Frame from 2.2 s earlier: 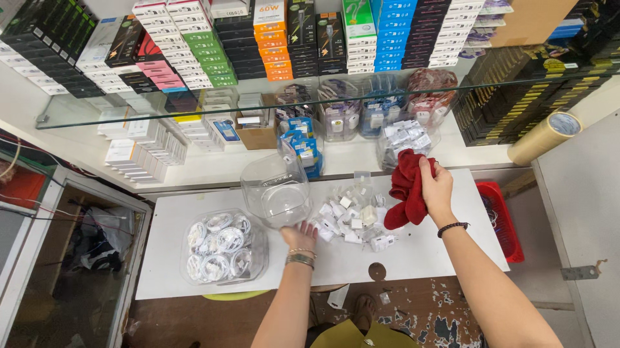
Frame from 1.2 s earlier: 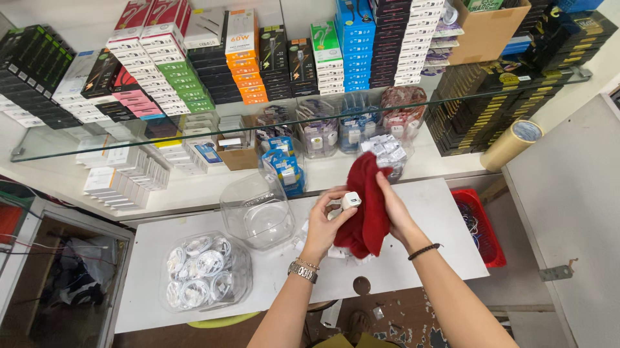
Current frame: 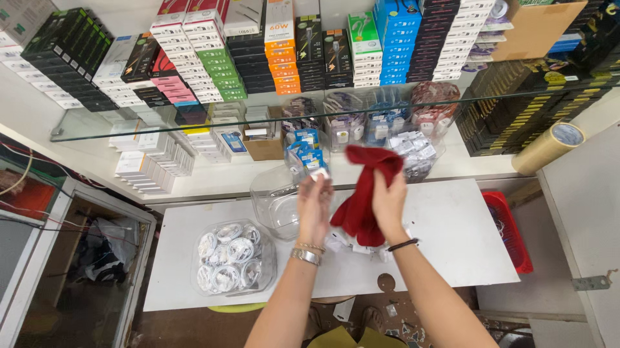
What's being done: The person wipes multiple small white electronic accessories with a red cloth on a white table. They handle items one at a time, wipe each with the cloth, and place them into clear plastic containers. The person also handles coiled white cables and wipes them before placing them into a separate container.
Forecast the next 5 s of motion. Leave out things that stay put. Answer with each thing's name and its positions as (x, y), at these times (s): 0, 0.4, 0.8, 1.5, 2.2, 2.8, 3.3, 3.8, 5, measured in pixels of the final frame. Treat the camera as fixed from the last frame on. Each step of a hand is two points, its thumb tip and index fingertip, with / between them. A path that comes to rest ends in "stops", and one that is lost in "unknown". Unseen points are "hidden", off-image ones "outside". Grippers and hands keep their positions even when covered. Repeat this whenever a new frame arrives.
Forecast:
red cloth: (366, 196) (427, 182) (443, 173) (435, 189) (416, 196) (398, 195) (386, 190) (391, 191) (439, 184)
small white charger plug: (320, 175) (301, 205) (312, 207) (312, 207) (312, 207) (312, 207) (312, 207) (312, 207) hidden
cream square charger: (376, 225) (376, 225) (376, 225) (376, 225) (400, 196) (378, 195) (359, 196) (294, 184) (303, 195)
left hand: (319, 179)/(315, 177) (310, 206)/(299, 205) (305, 183)/(296, 184) (386, 212)/(385, 196) (404, 207)/(397, 186) (376, 192)/(383, 179) (352, 174)/(370, 173) (289, 167)/(298, 172) (357, 208)/(361, 202)
right hand: (377, 170)/(381, 163) (453, 152)/(453, 149) (471, 143)/(471, 140) (438, 185)/(446, 171) (424, 179)/(422, 173) (397, 179)/(394, 176) (379, 183)/(379, 175) (388, 177)/(390, 173) (447, 164)/(463, 154)

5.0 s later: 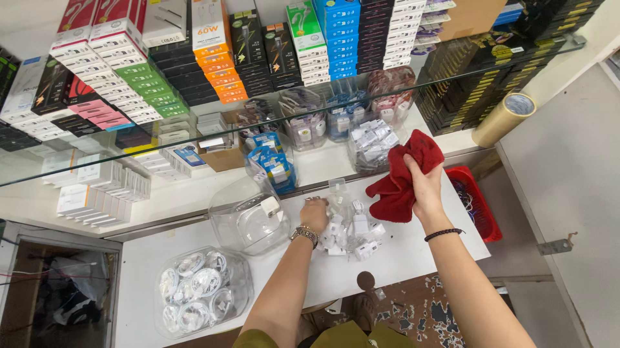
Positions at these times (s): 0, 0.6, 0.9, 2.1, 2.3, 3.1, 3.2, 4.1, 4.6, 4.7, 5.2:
red cloth: (402, 179) (350, 193) (348, 190) (371, 181) (375, 178) (392, 178) (393, 177) (324, 199) (352, 237) stops
small white charger plug: (318, 201) (323, 198) (327, 196) (277, 216) (278, 220) (280, 237) (280, 237) (280, 237) hidden hidden hidden
left hand: (327, 211)/(330, 203) (353, 200)/(348, 190) (345, 199)/(342, 183) (282, 219)/(271, 215) (263, 181)/(259, 187) (341, 222)/(331, 213) (341, 228)/(329, 218) (330, 203)/(325, 187) (326, 209)/(317, 191) (326, 211)/(318, 195) (329, 231)/(323, 213)
right hand: (407, 158)/(422, 144) (351, 186)/(356, 170) (353, 174)/(352, 167) (378, 152)/(381, 144) (376, 153)/(386, 139) (387, 170)/(399, 149) (390, 168)/(403, 148) (323, 195)/(331, 171) (341, 199)/(340, 176) (331, 215)/(326, 184) (326, 204)/(324, 201)

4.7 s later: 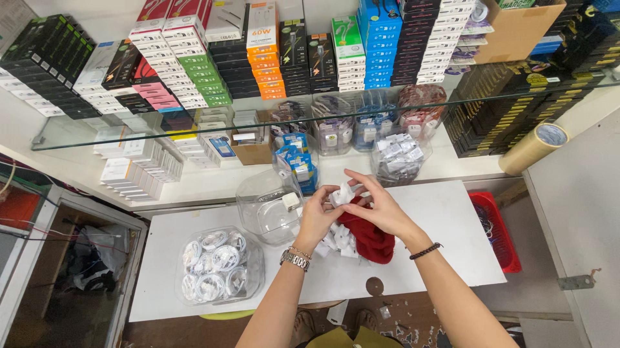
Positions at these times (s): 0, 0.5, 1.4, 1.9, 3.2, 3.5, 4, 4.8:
red cloth: (369, 234) (369, 234) (360, 226) (379, 206) (342, 194) (335, 201) (380, 192) (390, 184)
white wrapped charger: (342, 195) (343, 213) (295, 214) hidden (294, 231) hidden hidden hidden
white wrapped charger: hidden hidden hidden hidden (335, 203) (331, 207) (285, 210) (293, 222)
left hand: (346, 207)/(341, 191) (347, 225)/(343, 209) (301, 224)/(299, 217) (327, 198)/(319, 202) (331, 206)/(330, 205) (333, 209)/(334, 200) (283, 200)/(278, 197) (303, 172)/(298, 171)
right hand: (351, 210)/(350, 180) (348, 199)/(345, 197) (352, 219)/(362, 193) (380, 203)/(390, 188) (346, 182)/(347, 178) (339, 189)/(336, 187) (389, 173)/(385, 169) (398, 168)/(400, 162)

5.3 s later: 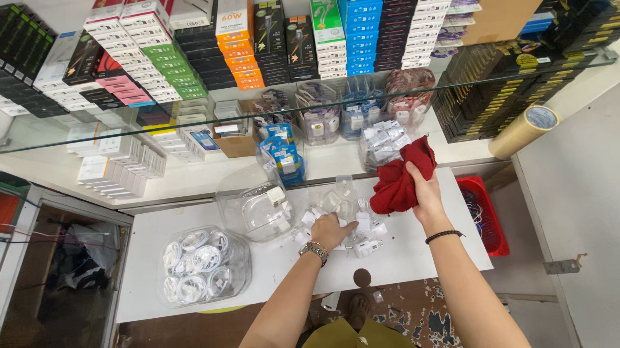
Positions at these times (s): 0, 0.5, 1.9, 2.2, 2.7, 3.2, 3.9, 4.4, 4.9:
red cloth: (400, 178) (378, 200) (295, 175) (317, 171) (332, 190) (323, 225) stops
white charger with printed label: hidden (329, 211) (289, 192) (304, 186) (294, 184) (297, 188) (248, 189) (250, 209) (250, 211)
left hand: (354, 227)/(336, 225) (330, 212)/(329, 212) (301, 195)/(295, 180) (306, 197)/(302, 180) (292, 194)/(286, 186) (291, 202)/(287, 188) (241, 182)/(243, 180) (223, 188)/(224, 185) (234, 180)/(237, 177)
right hand: (410, 164)/(414, 154) (383, 182)/(380, 176) (293, 185)/(302, 158) (312, 159)/(320, 148) (327, 176)/(340, 166) (303, 184)/(299, 177) (246, 186)/(244, 165) (244, 205)/(250, 200) (282, 172)/(286, 165)

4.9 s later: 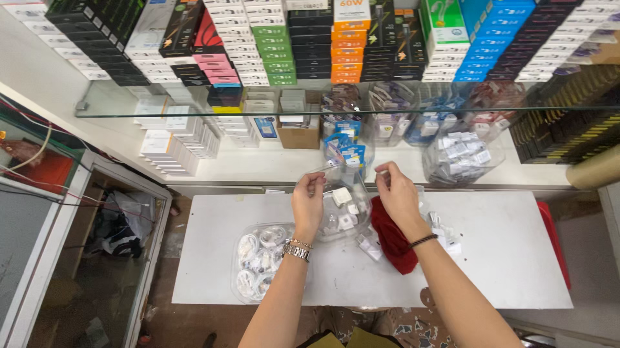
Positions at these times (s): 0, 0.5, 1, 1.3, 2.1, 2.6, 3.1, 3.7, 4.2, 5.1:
red cloth: (391, 238) (429, 223) (503, 227) (486, 247) (527, 204) (478, 197) (457, 196) (408, 203) (413, 212) (407, 244)
white charger with coiled cable: hidden hidden hidden hidden (480, 214) (457, 213) (418, 222) (384, 239) (376, 215) (356, 204)
left hand: (321, 179)/(323, 176) (388, 209)/(392, 209) (450, 238)/(430, 224) (446, 216)/(429, 214) (482, 197)/(482, 189) (462, 222)/(456, 191) (419, 223)/(422, 197) (389, 212)/(394, 194) (367, 198)/(377, 188) (349, 193)/(349, 180)
right hand: (373, 179)/(376, 171) (442, 214)/(446, 191) (522, 223)/(527, 203) (503, 239)/(504, 222) (543, 201)/(548, 176) (490, 166)/(488, 158) (469, 176)/(465, 160) (413, 197)/(420, 170) (422, 192)/(422, 166) (401, 218)/(397, 200)

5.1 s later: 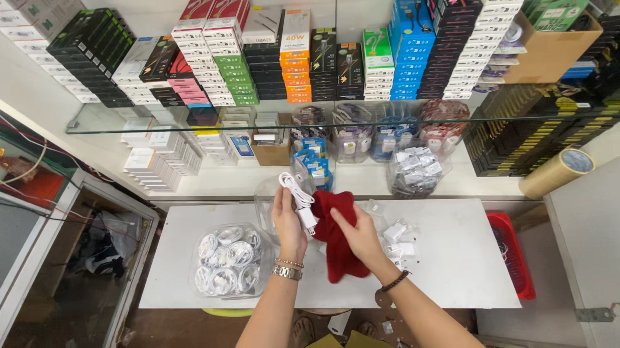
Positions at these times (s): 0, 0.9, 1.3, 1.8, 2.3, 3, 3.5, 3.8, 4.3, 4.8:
red cloth: (338, 232) (348, 193) (348, 195) (356, 193) (324, 206) (327, 256) (327, 256) (327, 256) (327, 256) (365, 209)
white charger with coiled cable: (300, 201) (346, 223) (333, 227) (316, 219) (301, 220) (272, 196) (265, 188) (296, 214) stops
left hand: (291, 190)/(296, 181) (347, 200)/(349, 189) (336, 202)/(340, 188) (310, 205)/(334, 190) (292, 205)/(309, 202) (267, 187)/(266, 179) (259, 179)/(256, 168) (250, 185)/(253, 178) (265, 185)/(269, 185) (328, 202)/(334, 210)
right hand: (331, 208)/(332, 195) (346, 186)/(348, 175) (345, 176)/(346, 167) (348, 165)/(351, 157) (322, 180)/(333, 168) (304, 192)/(298, 184) (277, 200)/(278, 186) (301, 220)/(304, 207) (328, 216)/(341, 200) (381, 202)/(381, 193)

